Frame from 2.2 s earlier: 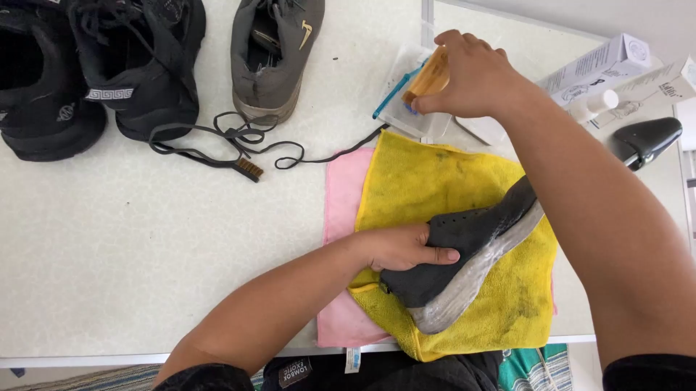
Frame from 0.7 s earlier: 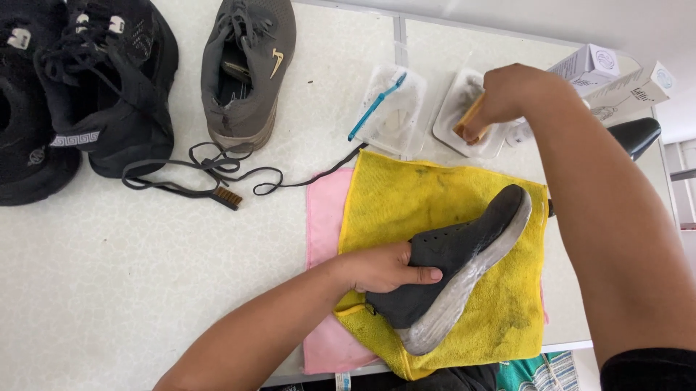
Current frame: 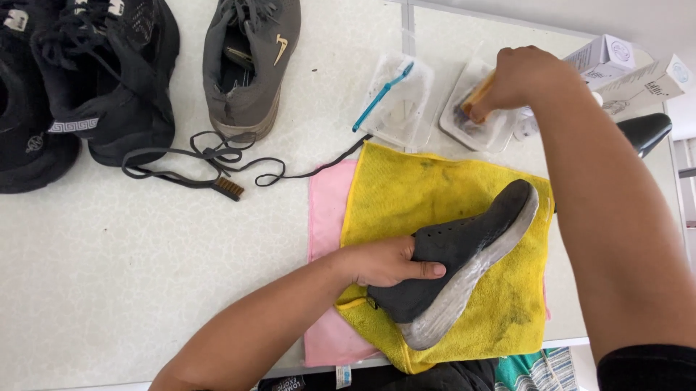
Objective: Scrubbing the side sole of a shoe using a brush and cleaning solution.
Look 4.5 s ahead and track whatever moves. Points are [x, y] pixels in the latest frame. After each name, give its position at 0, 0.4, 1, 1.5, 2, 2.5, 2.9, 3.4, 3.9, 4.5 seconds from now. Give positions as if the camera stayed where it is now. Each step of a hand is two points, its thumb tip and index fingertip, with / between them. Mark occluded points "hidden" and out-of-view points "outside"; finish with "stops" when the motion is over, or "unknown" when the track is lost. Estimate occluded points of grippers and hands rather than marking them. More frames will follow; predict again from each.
wooden brush with blue bristles: [477, 98] [477, 100] [481, 102] [481, 96] [491, 86] [478, 59] [410, 96] [413, 84] [497, 168] [500, 269]
dark grey unlaced sneaker with white sole: [460, 262] [459, 262] [460, 262] [461, 261] [461, 261] [460, 262] [455, 263] [457, 265] [445, 264] [458, 259]
left hand: [446, 269]/[434, 281] [445, 272]/[426, 282] [447, 272]/[399, 269] [446, 273]/[404, 274] [446, 272]/[406, 276] [447, 273]/[405, 273] [448, 274]/[399, 268] [447, 273]/[444, 279] [435, 245]/[446, 250] [441, 262]/[446, 274]
right hand: [473, 125]/[505, 81] [467, 120]/[508, 93] [470, 121]/[512, 99] [466, 106]/[514, 94] [471, 72]/[514, 92] [461, 81]/[492, 24] [401, 133]/[410, 66] [398, 118]/[421, 50] [489, 207]/[519, 129] [467, 291]/[507, 250]

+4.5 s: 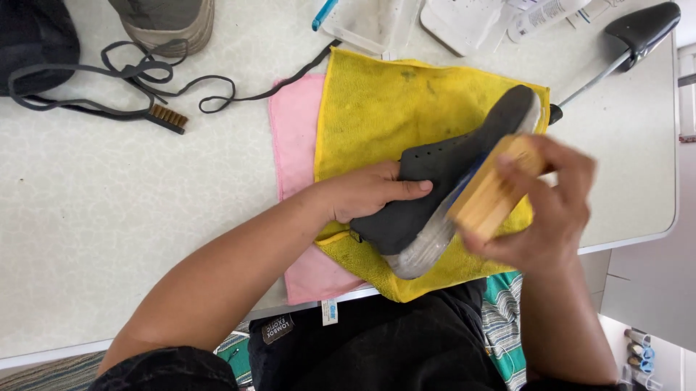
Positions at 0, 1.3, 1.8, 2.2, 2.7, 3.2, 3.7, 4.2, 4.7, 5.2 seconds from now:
wooden brush with blue bristles: [495, 187] [513, 174] [464, 239] [481, 219] [481, 210] [467, 229] [557, 109] [502, 193] [501, 202] [574, 98]
left hand: [429, 187]/[434, 200] [428, 183]/[433, 189] [429, 188]/[428, 207] [432, 184]/[434, 205] [434, 186]/[438, 202] [435, 190]/[442, 202] [429, 190]/[423, 206] [426, 191]/[426, 206] [428, 194]/[422, 210] [428, 196]/[404, 210]
right hand: [458, 215]/[503, 164] [477, 205]/[536, 146] [437, 266]/[477, 212] [443, 243]/[495, 182] [443, 233]/[491, 180] [431, 258]/[470, 208] [532, 138]/[577, 80] [465, 222]/[505, 178] [466, 235]/[507, 188] [556, 118]/[584, 67]

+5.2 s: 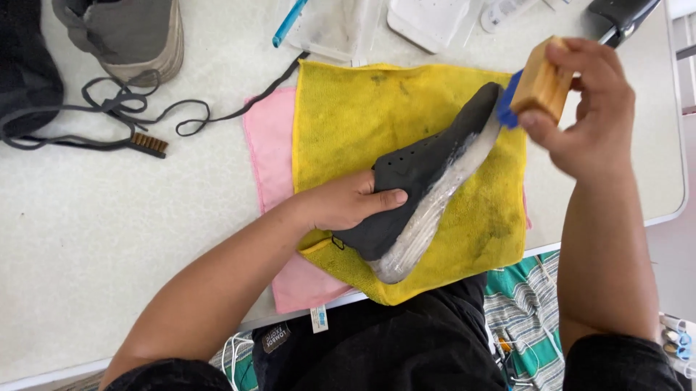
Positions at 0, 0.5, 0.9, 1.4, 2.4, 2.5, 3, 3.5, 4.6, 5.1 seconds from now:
wooden brush with blue bristles: [541, 84] [515, 94] [534, 73] [504, 147] [519, 126] [547, 91] [492, 141] [499, 168] [451, 263] [466, 265]
dark grey unlaced sneaker with white sole: [422, 187] [420, 188] [419, 187] [422, 189] [418, 183] [419, 185] [423, 179] [428, 178] [435, 173] [437, 182]
left hand: [405, 195]/[386, 211] [408, 194]/[377, 210] [407, 191]/[364, 198] [408, 196]/[375, 209] [392, 189]/[414, 179] [390, 192]/[413, 185] [390, 188]/[411, 185] [408, 188]/[402, 207] [422, 227]/[412, 232] [427, 215]/[390, 224]
right hand: [525, 106]/[548, 51] [500, 119]/[519, 60] [524, 84]/[548, 46] [471, 179]/[510, 122] [486, 149]/[531, 94] [523, 108]/[566, 62] [459, 179]/[492, 114] [477, 183]/[512, 144] [417, 277]/[450, 265] [429, 270]/[466, 276]

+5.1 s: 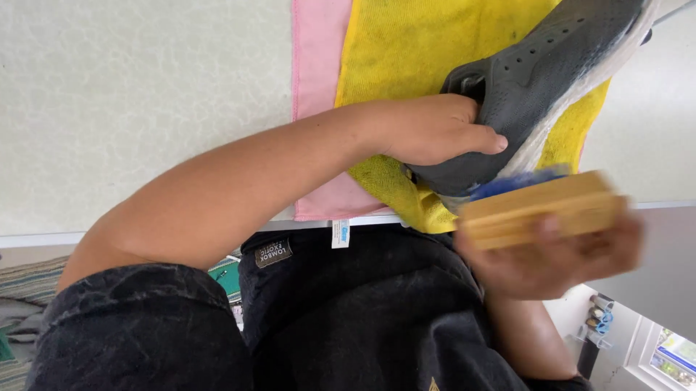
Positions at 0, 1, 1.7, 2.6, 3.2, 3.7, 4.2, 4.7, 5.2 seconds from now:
wooden brush with blue bristles: [535, 209] [476, 215] [518, 223] [523, 229] [619, 134] [614, 127] [603, 117] [600, 116] [652, 126]
dark grey unlaced sneaker with white sole: [538, 98] [537, 100] [535, 106] [536, 93] [521, 88] [491, 90] [495, 88] [476, 89] [491, 96]
left hand: [506, 140]/[453, 144] [505, 140]/[457, 146] [504, 141]/[458, 139] [491, 144]/[441, 162] [476, 135]/[481, 139] [442, 115]/[460, 116] [457, 110]/[461, 122] [437, 102]/[462, 87] [467, 100]/[483, 86]
right hand: [474, 209]/[544, 219] [422, 233]/[475, 230] [460, 228]/[527, 229] [489, 277]/[532, 230] [657, 175]/[640, 120] [644, 162]/[637, 118] [643, 141]/[618, 111] [633, 148]/[625, 107] [666, 172]/[681, 118]

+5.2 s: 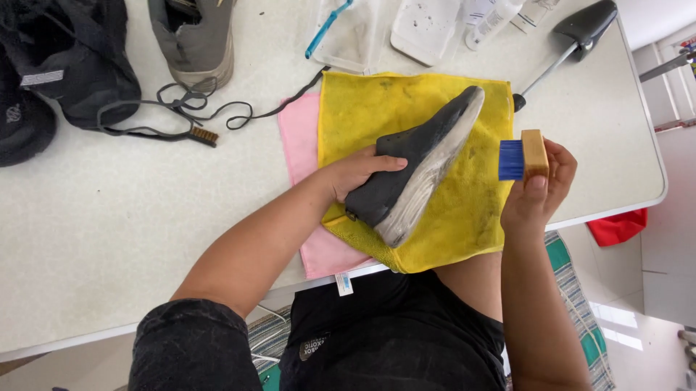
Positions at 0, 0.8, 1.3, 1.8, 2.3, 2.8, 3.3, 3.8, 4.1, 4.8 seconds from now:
wooden brush with blue bristles: [525, 156] [479, 130] [457, 162] [464, 174] [444, 217] [460, 183] [452, 209] [421, 237] [435, 229] [461, 172]
dark grey unlaced sneaker with white sole: [418, 165] [415, 165] [422, 164] [422, 167] [434, 153] [443, 154] [440, 153] [439, 151] [436, 148] [431, 154]
left hand: [399, 171]/[413, 160] [408, 161]/[419, 163] [406, 160]/[421, 168] [404, 183]/[423, 179] [418, 194]/[437, 174] [402, 227]/[423, 204] [403, 225]/[430, 205] [404, 225]/[428, 209] [402, 223]/[434, 195] [400, 222]/[417, 215]
right hand: [541, 182]/[547, 147] [457, 157]/[497, 114] [430, 188]/[461, 142] [444, 200]/[478, 155] [415, 250]/[450, 208] [434, 203]/[466, 173] [425, 232]/[456, 198] [394, 266]/[416, 230] [409, 253]/[432, 221] [443, 206]/[466, 161]

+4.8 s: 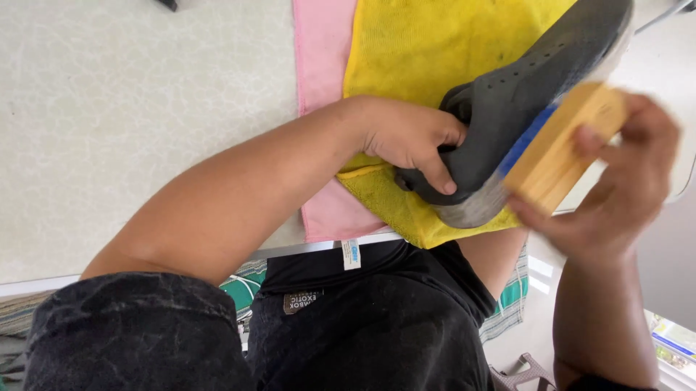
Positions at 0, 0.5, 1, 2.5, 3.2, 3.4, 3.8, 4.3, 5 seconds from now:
wooden brush with blue bristles: [562, 147] [572, 151] [509, 222] [671, 19] [667, 1] [639, 45] outside outside outside
dark grey unlaced sneaker with white sole: [520, 109] [523, 111] [528, 106] [513, 111] [511, 117] [510, 120] [512, 120] [518, 122] [519, 119]
left hand: [449, 195]/[464, 185] [453, 192]/[467, 185] [455, 190]/[468, 182] [442, 179]/[440, 177] [442, 181]/[428, 179] [438, 184]/[414, 169] [441, 183]/[423, 178] [446, 184]/[444, 185] [448, 184]/[438, 185]
right hand: [512, 184]/[583, 135] [516, 183]/[594, 140] [461, 227]/[517, 223] [618, 75]/outside [635, 52]/outside [595, 110]/[653, 31] [641, 7]/outside outside outside

